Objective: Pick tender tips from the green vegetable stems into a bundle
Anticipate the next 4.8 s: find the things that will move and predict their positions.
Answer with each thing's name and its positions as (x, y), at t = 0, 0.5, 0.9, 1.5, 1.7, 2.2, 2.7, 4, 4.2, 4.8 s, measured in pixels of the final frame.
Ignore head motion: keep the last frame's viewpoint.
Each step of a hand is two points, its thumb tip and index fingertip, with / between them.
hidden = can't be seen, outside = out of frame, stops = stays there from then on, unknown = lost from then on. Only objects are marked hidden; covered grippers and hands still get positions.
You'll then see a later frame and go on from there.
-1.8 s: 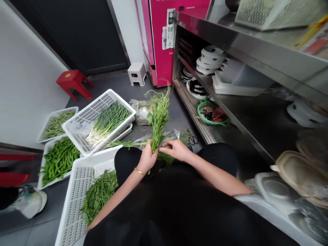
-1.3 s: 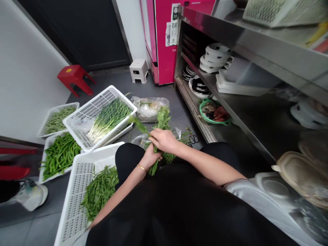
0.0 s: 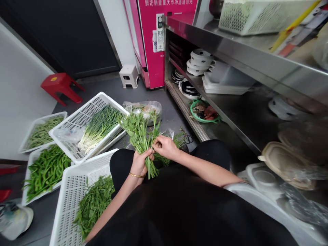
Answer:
large bunch of leafy green stems: (142, 138) (135, 135) (136, 132) (140, 135) (140, 135) (144, 134) (124, 138) (62, 179) (97, 157) (89, 154)
left hand: (153, 149)/(151, 150) (152, 151)/(150, 150) (155, 153)/(152, 151) (155, 153)/(152, 151) (155, 153)/(153, 152) (157, 153)/(154, 152) (141, 158)/(138, 157) (102, 190)/(101, 181) (123, 180)/(122, 171) (118, 171)/(113, 169)
right hand: (154, 145)/(155, 146) (166, 144)/(165, 143) (180, 134)/(174, 127) (173, 133)/(172, 131) (174, 134)/(172, 132) (176, 136)/(173, 135) (181, 129)/(179, 127) (135, 157)/(147, 160) (123, 165)/(133, 169) (122, 165)/(123, 149)

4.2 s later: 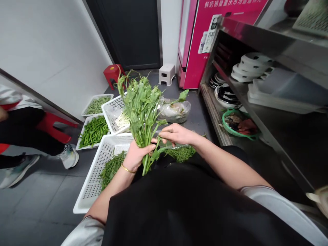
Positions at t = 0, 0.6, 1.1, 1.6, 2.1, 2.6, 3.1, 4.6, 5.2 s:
large bunch of leafy green stems: (142, 123) (138, 120) (117, 125) (57, 142) (169, 116) (176, 119) (177, 121) (195, 126) (188, 121)
left hand: (156, 146)/(154, 141) (153, 139)/(149, 137) (130, 135)/(127, 132) (90, 149)/(87, 146) (177, 135)/(177, 133) (185, 141)/(185, 139) (183, 141)/(178, 144) (176, 139)/(181, 132) (171, 135)/(175, 126)
right hand: (159, 135)/(164, 142) (158, 134)/(160, 124) (172, 150)/(174, 153) (181, 141)/(181, 137) (178, 122)/(176, 119) (200, 123)/(196, 118) (245, 107)/(237, 107) (216, 127)/(214, 127) (236, 128)/(233, 128)

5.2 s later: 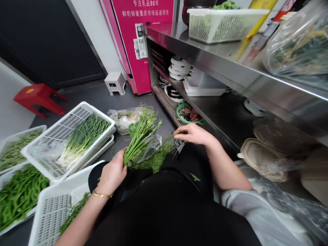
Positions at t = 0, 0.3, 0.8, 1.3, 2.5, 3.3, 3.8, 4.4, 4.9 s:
large bunch of leafy green stems: (139, 139) (140, 140) (140, 146) (140, 145) (116, 142) (129, 146) (111, 142) (116, 145) (115, 147)
left hand: (124, 163)/(126, 151) (123, 165)/(125, 150) (120, 163)/(122, 147) (121, 162)/(123, 148) (98, 171)/(98, 155) (108, 171)/(110, 154) (120, 162)/(122, 153) (127, 159)/(129, 151) (126, 162)/(127, 154)
right hand: (176, 135)/(175, 134) (160, 133)/(155, 129) (156, 144)/(156, 141) (156, 146)/(156, 147) (204, 120)/(204, 121) (149, 152)/(144, 146) (149, 161)/(145, 156) (149, 145)/(148, 146) (155, 138)/(154, 137)

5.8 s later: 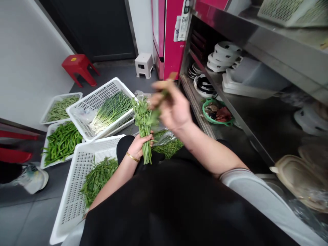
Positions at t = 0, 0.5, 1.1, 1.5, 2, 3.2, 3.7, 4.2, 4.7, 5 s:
large bunch of leafy green stems: (145, 126) (140, 121) (151, 118) (146, 120) (147, 123) (144, 129) (152, 127) (150, 128) (154, 127) (154, 124)
small bundle of tender green tips: (159, 106) (157, 134) hidden hidden hidden (185, 156) (206, 147) (190, 127) (172, 147) (189, 134)
left hand: (153, 137)/(152, 133) (149, 131)/(150, 125) (158, 135)/(159, 129) (154, 136)/(155, 132) (154, 140)/(155, 136) (152, 144)/(154, 139) (159, 143)/(160, 139) (157, 143)/(156, 141) (162, 143)/(160, 140) (161, 142)/(161, 138)
right hand: (160, 95)/(143, 103) (161, 135)/(164, 138) (160, 123)/(161, 125) (172, 127)/(171, 128) (174, 127)/(170, 125) (164, 143)/(166, 144) (186, 124)/(185, 125) (188, 125)/(188, 129) (166, 144)/(169, 145) (188, 118)/(184, 125)

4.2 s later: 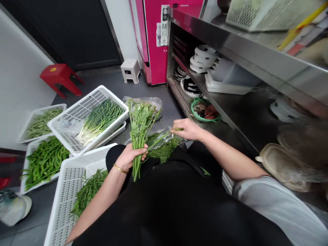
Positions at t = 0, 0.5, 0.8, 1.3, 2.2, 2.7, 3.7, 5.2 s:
large bunch of leafy green stems: (139, 135) (143, 134) (142, 130) (141, 135) (147, 134) (144, 132) (140, 132) (147, 130)
small bundle of tender green tips: (178, 130) (163, 152) (178, 136) (195, 127) (190, 153) (189, 144) (197, 131) (168, 143)
left hand: (147, 150)/(146, 147) (152, 149)/(151, 146) (151, 148)/(151, 144) (149, 151)/(149, 147) (153, 147)/(153, 144) (152, 144)/(154, 138) (151, 150)/(149, 147) (155, 147)/(157, 142)
right hand: (176, 129)/(176, 131) (157, 149)/(159, 150) (175, 121)/(172, 128) (169, 132)/(169, 132) (169, 149)/(174, 153) (170, 131)/(171, 132) (171, 133)/(165, 130) (156, 131)/(158, 132)

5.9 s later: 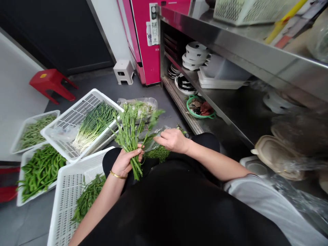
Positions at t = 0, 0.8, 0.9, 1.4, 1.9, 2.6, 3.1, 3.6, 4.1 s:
large bunch of leafy green stems: (130, 137) (130, 137) (131, 137) (129, 136) (130, 137) (133, 134) (133, 136) (130, 139) (139, 141)
small bundle of tender green tips: (180, 132) (166, 125) (167, 125) (173, 124) (165, 126) (226, 144) (182, 130) (181, 134) (165, 155)
left hand: (143, 150)/(143, 147) (141, 155)/(141, 150) (141, 154)/(141, 150) (138, 154)/(139, 151) (139, 155)/(139, 151) (140, 151)/(140, 149) (144, 153)/(143, 151) (140, 154)/(139, 154) (146, 157)/(146, 156)
right hand: (159, 139)/(154, 138) (160, 123)/(158, 121) (162, 124)/(160, 120) (165, 122)/(161, 119) (161, 124)/(157, 123) (244, 133)/(235, 137) (159, 137)/(155, 136) (169, 123)/(166, 126) (156, 154)/(159, 153)

